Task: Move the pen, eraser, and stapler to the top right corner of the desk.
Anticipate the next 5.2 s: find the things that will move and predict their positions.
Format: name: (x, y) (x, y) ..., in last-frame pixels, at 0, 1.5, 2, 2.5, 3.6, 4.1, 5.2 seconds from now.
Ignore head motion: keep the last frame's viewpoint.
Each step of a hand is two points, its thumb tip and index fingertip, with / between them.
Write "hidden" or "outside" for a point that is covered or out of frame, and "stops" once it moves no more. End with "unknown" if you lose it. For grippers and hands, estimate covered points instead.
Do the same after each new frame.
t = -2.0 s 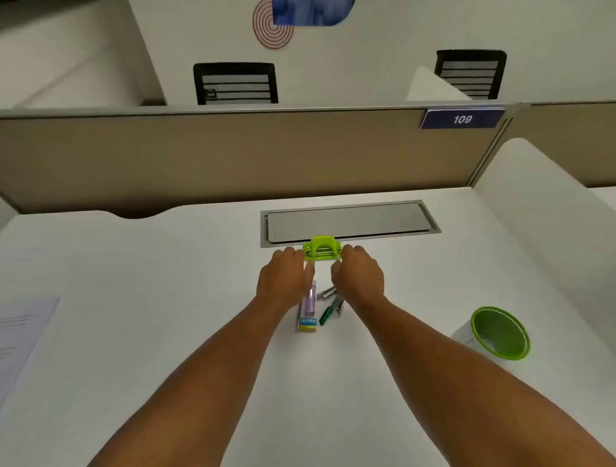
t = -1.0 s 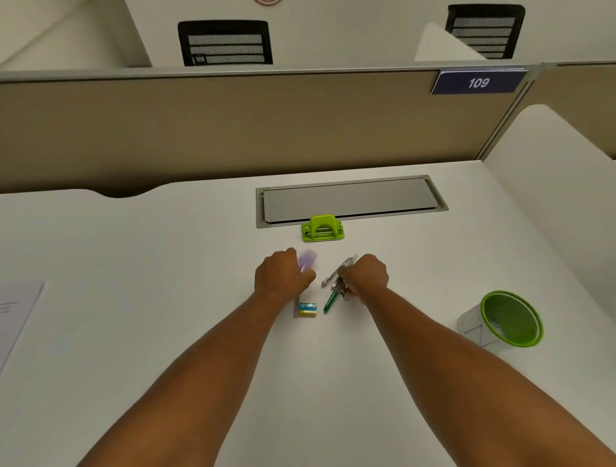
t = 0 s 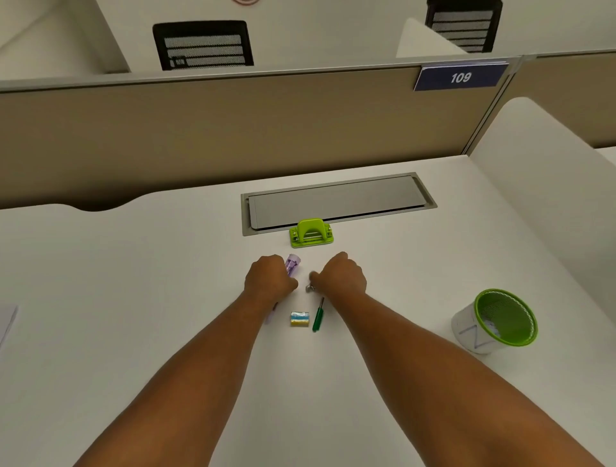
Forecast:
purple pen and purple marker: (291, 266) (451, 202) (457, 211) (450, 226) stops
silver metal stapler: (311, 287) (473, 205) (468, 212) (474, 221) stops
green pen: (319, 314) (319, 314) (319, 314) (319, 314) (332, 319) (447, 212) (464, 226)
multicolored striped eraser: (299, 319) hidden hidden hidden (314, 307) (401, 234) (454, 219)
left hand: (295, 279)/(278, 270) (440, 219)/(432, 211) (453, 222)/(438, 215) (394, 219)/(380, 215) (316, 302)/(317, 289) (396, 235)/(390, 222) (443, 223)/(434, 221)
right hand: (312, 273)/(335, 266) (474, 217)/(478, 216) (468, 216)/(476, 214) (422, 225)/(423, 217) (356, 313)/(348, 307) (456, 224)/(454, 223) (475, 219)/(474, 225)

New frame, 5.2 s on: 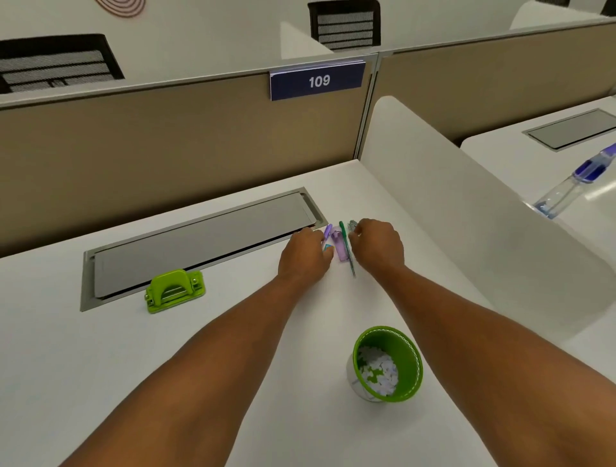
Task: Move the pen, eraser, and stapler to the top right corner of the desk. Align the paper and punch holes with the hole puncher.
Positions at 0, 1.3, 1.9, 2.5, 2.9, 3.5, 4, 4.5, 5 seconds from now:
left hand: (329, 245)/(321, 243) outside outside outside outside outside outside outside outside
right hand: (360, 235)/(362, 241) outside outside outside outside outside outside outside outside

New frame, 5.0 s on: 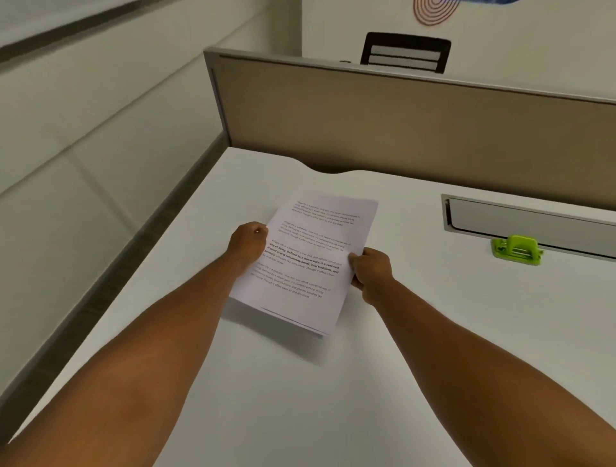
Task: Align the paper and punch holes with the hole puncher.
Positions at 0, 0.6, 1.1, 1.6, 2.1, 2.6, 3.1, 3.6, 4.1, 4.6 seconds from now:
stack of printed paper: (306, 260) (412, 284) (471, 315) (485, 332) (507, 331) (513, 331) (533, 327) (518, 314) (518, 307) (516, 304)
left hand: (262, 229)/(267, 231) (392, 253)/(400, 260) (469, 279)/(465, 278) (489, 285)/(477, 270) (518, 284)/(510, 273) (527, 287)/(520, 276) (540, 247)/(535, 235) (532, 241)/(526, 232) (538, 233)/(535, 233) (538, 233)/(534, 232)
right hand: (350, 260)/(345, 253) (492, 286)/(481, 278) (565, 331)/(554, 320) (571, 367)/(561, 360) (587, 371)/(587, 363) (601, 372)/(593, 362) (610, 365)/(608, 356) (587, 351)/(582, 345) (574, 341)/(568, 337) (571, 340)/(566, 334)

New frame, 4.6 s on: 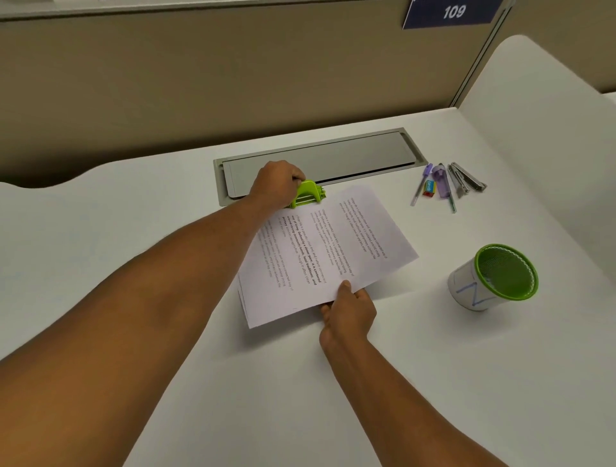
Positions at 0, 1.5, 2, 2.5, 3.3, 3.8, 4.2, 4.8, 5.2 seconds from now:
stack of printed paper: (318, 252) (318, 254) (319, 254) (316, 256) (313, 256) (315, 263) (318, 282) (317, 302) (317, 295)
left hand: (299, 176)/(301, 174) (302, 183)/(303, 176) (301, 184)/(302, 175) (300, 183)/(302, 176) (309, 151)/(309, 166) (273, 171)/(273, 179) (293, 221)/(283, 234) (286, 259)/(283, 247) (295, 252)/(288, 249)
right hand: (344, 282)/(341, 277) (349, 272)/(352, 267) (346, 277)/(357, 269) (344, 273)/(352, 262) (341, 270)/(353, 262) (343, 279)/(363, 265) (357, 301)/(370, 283) (358, 310)/(357, 300) (359, 298)/(359, 287)

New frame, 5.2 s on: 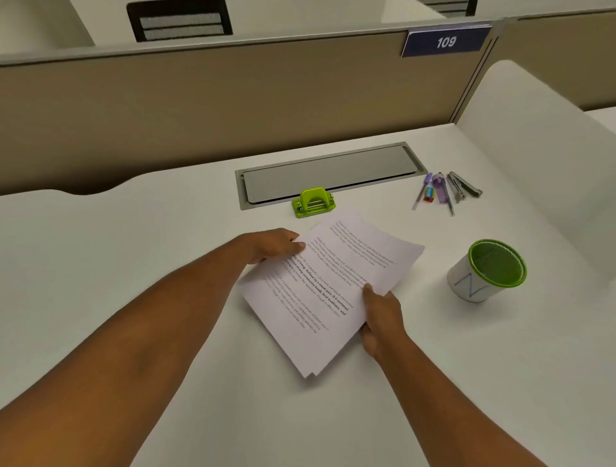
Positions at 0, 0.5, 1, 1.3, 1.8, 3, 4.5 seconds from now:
stack of printed paper: (327, 286) (328, 270) (332, 255) (332, 252) (327, 251) (325, 249) (322, 252)
left hand: (308, 247)/(301, 247) (293, 201)/(293, 208) (321, 182)/(316, 184) (322, 177)/(316, 183) (323, 181)/(318, 183) (322, 183)/(316, 183) (329, 173)/(318, 167)
right hand: (365, 286)/(365, 278) (359, 282)/(361, 276) (358, 269)/(360, 267) (354, 267)/(358, 263) (351, 264)/(352, 263) (347, 264)/(348, 262) (340, 264)/(343, 259)

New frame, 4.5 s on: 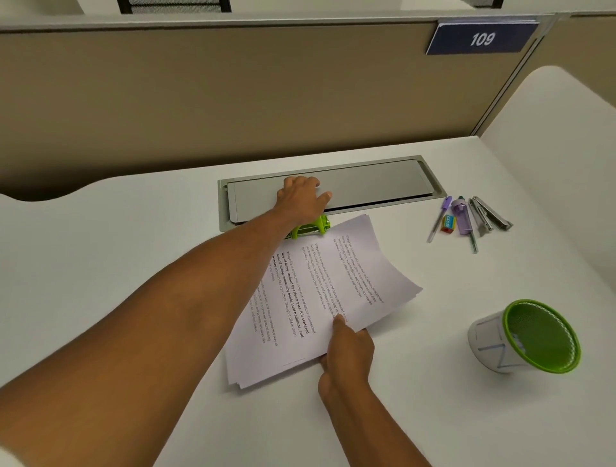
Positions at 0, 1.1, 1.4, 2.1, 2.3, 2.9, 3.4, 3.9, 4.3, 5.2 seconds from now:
green hole puncher: (310, 225) (310, 227) (313, 227) (309, 227) (313, 229) (309, 228) (310, 229) (322, 227) (323, 230) hidden
stack of printed paper: (314, 297) (321, 289) (322, 285) (321, 284) (322, 284) (319, 285) (319, 291) (318, 287) (319, 297) (324, 301)
left hand: (329, 191)/(317, 182) (328, 191)/(315, 179) (323, 191)/(313, 177) (330, 195)/(312, 178) (324, 193)/(312, 178) (333, 190)/(314, 180) (335, 194)/(315, 183) (332, 195)/(315, 203) (333, 208)/(316, 210) (289, 244)/(288, 250)
right hand: (335, 313)/(340, 309) (337, 313)/(347, 302) (336, 310)/(346, 299) (341, 305)/(352, 295) (340, 305)/(351, 296) (337, 308)/(348, 297) (338, 311)/(347, 303) (340, 309)/(346, 300) (348, 317)/(354, 307) (378, 314)/(373, 291)

